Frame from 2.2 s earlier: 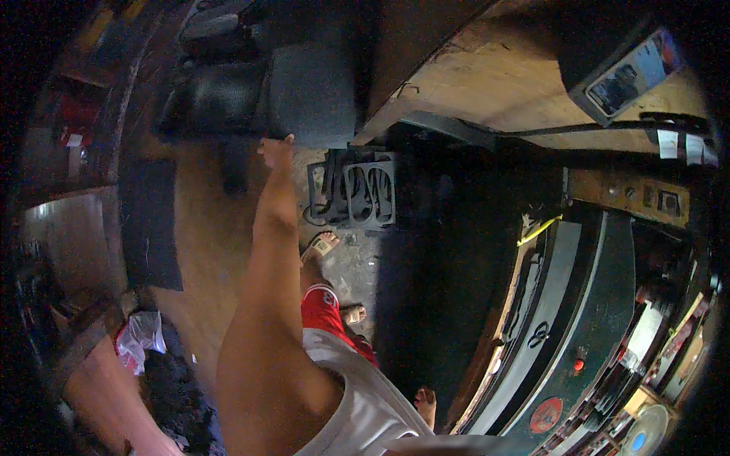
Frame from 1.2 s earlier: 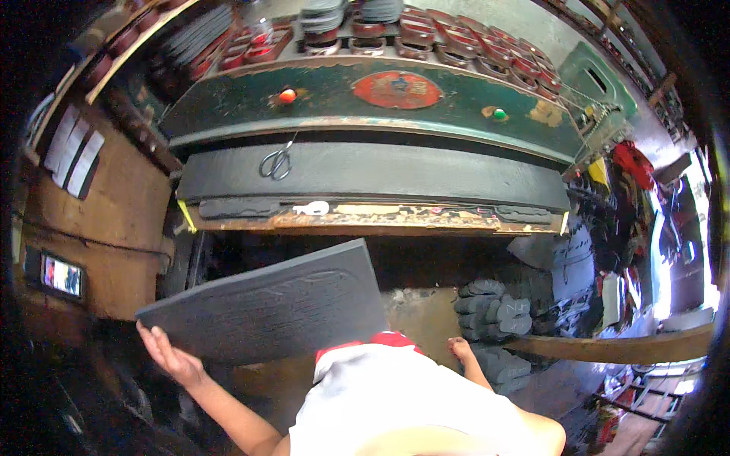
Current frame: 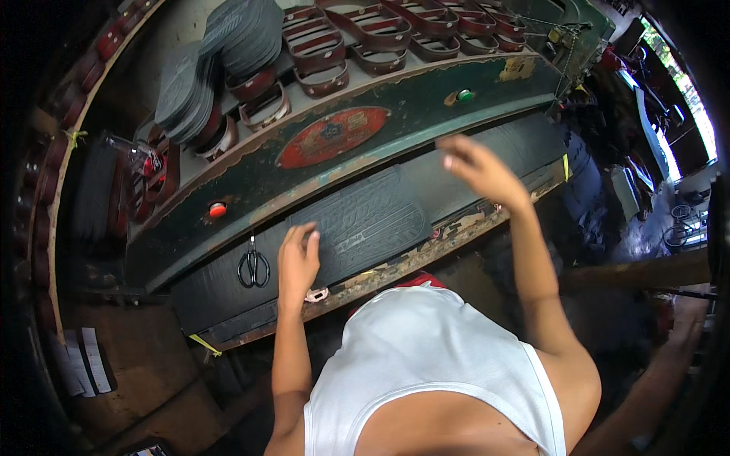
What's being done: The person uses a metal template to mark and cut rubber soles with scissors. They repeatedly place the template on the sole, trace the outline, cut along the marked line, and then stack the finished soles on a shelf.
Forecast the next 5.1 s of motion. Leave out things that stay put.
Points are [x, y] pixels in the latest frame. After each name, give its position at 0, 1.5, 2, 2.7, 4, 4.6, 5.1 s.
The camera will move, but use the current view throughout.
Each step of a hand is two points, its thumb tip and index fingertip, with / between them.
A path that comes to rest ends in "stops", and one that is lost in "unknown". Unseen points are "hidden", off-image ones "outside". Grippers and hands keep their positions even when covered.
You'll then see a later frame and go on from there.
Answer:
dark grey treaded rubber sheet: [358, 223] [359, 218] [359, 218] [359, 218] [357, 218] [368, 244] [368, 244]
sole-shaped metal cutting die: hidden [453, 102] [367, 244] [365, 248] [359, 241] [357, 207] [360, 209]
left hand: [315, 234]/[314, 227] [470, 195]/[426, 191] [399, 301]/[387, 301] [394, 295]/[386, 291] [379, 257]/[358, 250] [372, 191]/[356, 214] [326, 247]/[302, 215]
right hand: [449, 165]/[442, 147] [379, 35]/[359, 27] [409, 65]/[408, 64] [420, 240]/[424, 238] [422, 234]/[425, 222] [427, 216]/[430, 193] [407, 218]/[409, 187]

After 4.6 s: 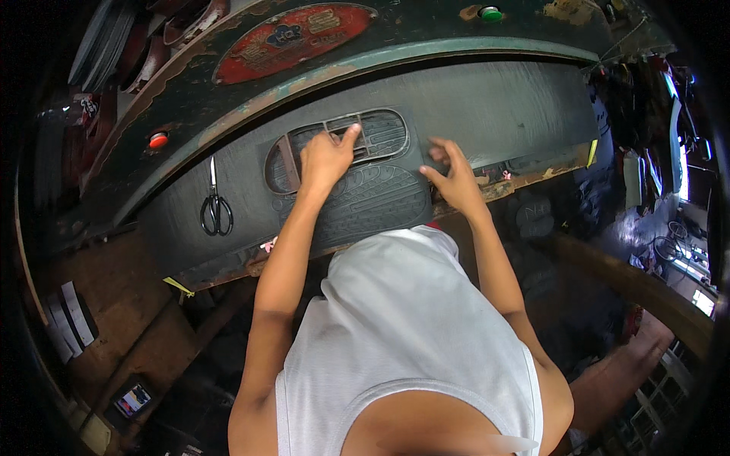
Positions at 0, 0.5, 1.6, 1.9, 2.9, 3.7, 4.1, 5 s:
left hand: [359, 129]/[337, 152] [296, 191]/[270, 152] [293, 202]/[273, 162] [287, 200]/[271, 168] [136, 171]/[111, 163] [161, 221]/[137, 215] [161, 212]/[139, 206] [276, 227]/[269, 220]
right hand: [422, 170]/[431, 142] [397, 166]/[407, 129] [404, 166]/[411, 131] [404, 167]/[410, 135] [532, 23]/[569, 7] [550, 83]/[577, 61] [546, 79]/[571, 54] [426, 185]/[438, 161]

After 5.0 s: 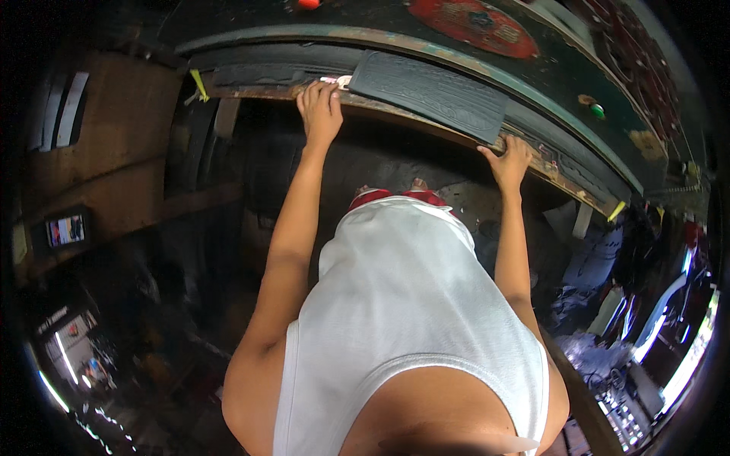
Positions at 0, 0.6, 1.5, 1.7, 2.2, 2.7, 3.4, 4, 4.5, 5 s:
dark grey treaded rubber sheet: [429, 93] [429, 93] [429, 93] [429, 93] [429, 93] [432, 148] [426, 129] [463, 78] stops
sole-shaped metal cutting die: [448, 59] [448, 59] [448, 59] [448, 59] [431, 97] [450, 98] [538, 100] [485, 147] [559, 174] [555, 161]
dark grey rubber sole: hidden hidden hidden hidden hidden [446, 106] [529, 92] [464, 119] [410, 109] [431, 105]
left hand: [337, 95]/[336, 86] [336, 82]/[336, 78] [339, 75]/[335, 71] [333, 93]/[327, 91] [361, 107]/[370, 107] [360, 118]/[367, 117] [383, 112]/[384, 105] [458, 175]/[460, 136] [358, 118]/[371, 127] [398, 149]/[396, 138]
right hand: [482, 148]/[503, 136] [476, 140]/[499, 128] [478, 136]/[502, 120] [480, 161]/[498, 144] [457, 133]/[464, 115] [473, 90]/[471, 109] [592, 139]/[558, 109] [458, 151]/[464, 131] [543, 184]/[552, 184] [537, 167]/[547, 169]

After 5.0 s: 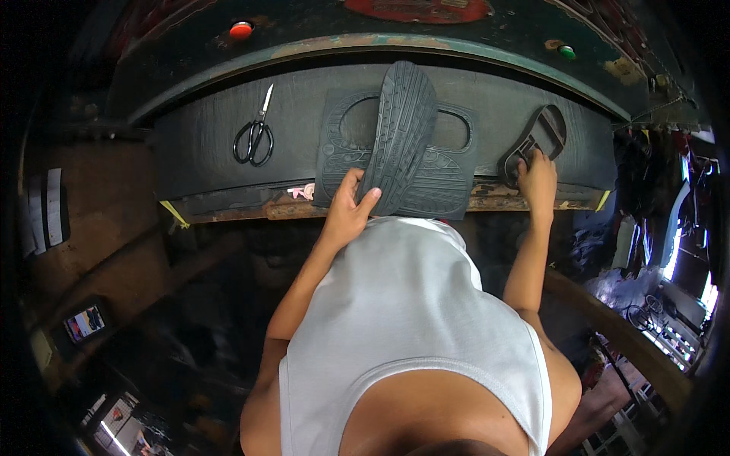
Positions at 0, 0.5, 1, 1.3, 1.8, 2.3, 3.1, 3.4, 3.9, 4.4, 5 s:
dark grey treaded rubber sheet: [424, 165] [424, 165] [391, 150] [407, 163] [400, 176] [396, 175] [401, 172] [403, 173] [408, 173] [405, 174] [403, 139]
dark grey rubber sole: [398, 137] [401, 134] [231, 143] [209, 151] stops
black-handled scissors: [257, 132] [257, 132] [257, 132] [257, 132] [257, 125] [302, 115] [401, 143] [398, 145] [394, 142] [394, 138] [264, 197]
left hand: [379, 188]/[374, 177] [375, 192]/[366, 181] [231, 170]/[226, 168] [210, 158]/[190, 154] [255, 131]/[248, 121] [295, 135]/[293, 126] [395, 155]/[397, 154] [394, 155]/[397, 155] [398, 149]/[400, 154] [404, 139]/[400, 144] [274, 173]/[281, 157]
right hand: [518, 157]/[528, 155] [403, 173]/[411, 171] [397, 163]/[398, 123] [404, 185]/[414, 166] [405, 179]/[435, 157] [394, 130]/[409, 103] [397, 121]/[404, 109] [398, 122]/[407, 106] [400, 122]/[407, 109] [401, 120]/[410, 112] [471, 110]/[473, 100]

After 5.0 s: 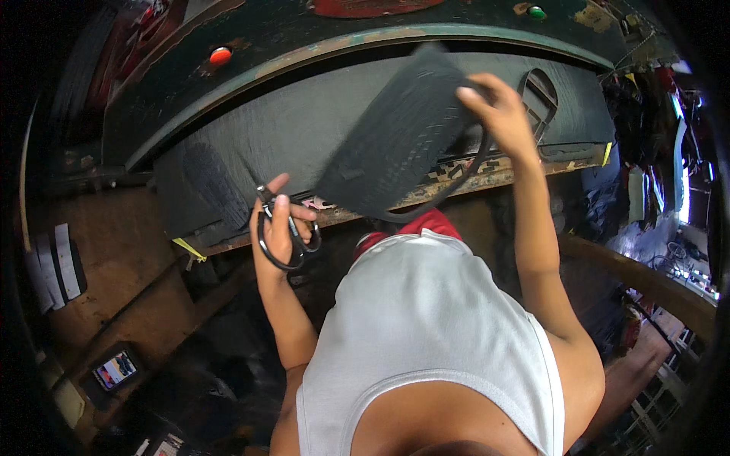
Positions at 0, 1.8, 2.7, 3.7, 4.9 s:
dark grey treaded rubber sheet: [401, 137] [379, 187] [374, 195] [433, 117] [413, 108]
sole-shaped metal cutting die: [538, 103] [538, 103] [538, 103] [538, 103] [541, 118]
black-handled scissors: [277, 217] [385, 172] [383, 163] [285, 149] [281, 132]
left hand: [281, 194]/[286, 178] [397, 158]/[398, 160] [394, 151]/[398, 158] [293, 150]/[274, 139] [354, 139]/[337, 113]
right hand: [461, 94]/[460, 84] [391, 134]/[394, 114] [392, 132]/[398, 123] [393, 176]/[375, 156] [533, 130]/[542, 128]

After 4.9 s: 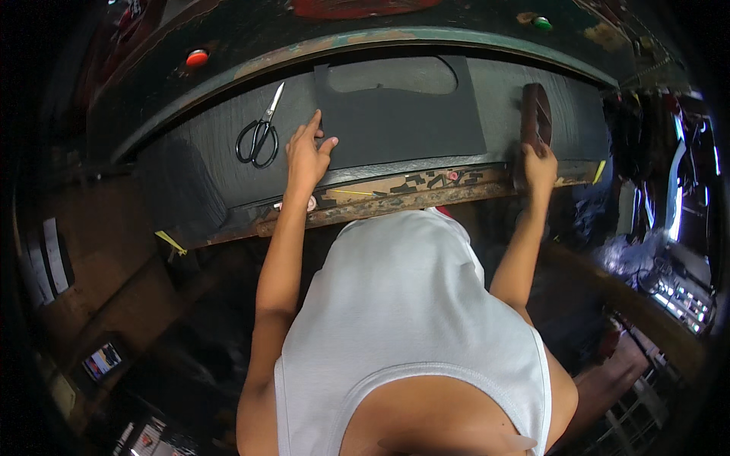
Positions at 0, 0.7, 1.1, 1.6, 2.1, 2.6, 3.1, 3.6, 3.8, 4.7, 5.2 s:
dark grey treaded rubber sheet: [399, 112] [402, 111] [402, 111] [402, 111] [402, 111] [398, 117] [399, 121] [384, 139] stops
sole-shaped metal cutting die: [534, 131] [408, 126] [405, 129] [397, 131] [398, 135] [410, 131] [410, 131] [408, 138] [408, 135] [435, 121] hidden
left hand: [334, 142]/[319, 114] [352, 156]/[345, 124] [346, 164]/[336, 153] [339, 165]/[330, 156] [338, 164]/[329, 156] [348, 172]/[327, 158] [350, 166]/[328, 138] [343, 172]/[331, 144] [341, 172]/[329, 144] [169, 122]/[132, 105] [186, 180]/[151, 165]
right hand: [524, 144]/[533, 142] [432, 151]/[432, 130] [450, 165]/[487, 125] [447, 164]/[478, 127] [447, 166]/[479, 129] [455, 163]/[485, 129] [461, 158]/[485, 128] [459, 157]/[475, 135] [458, 157]/[474, 134] [566, 65]/[612, 69] [568, 113]/[610, 111]

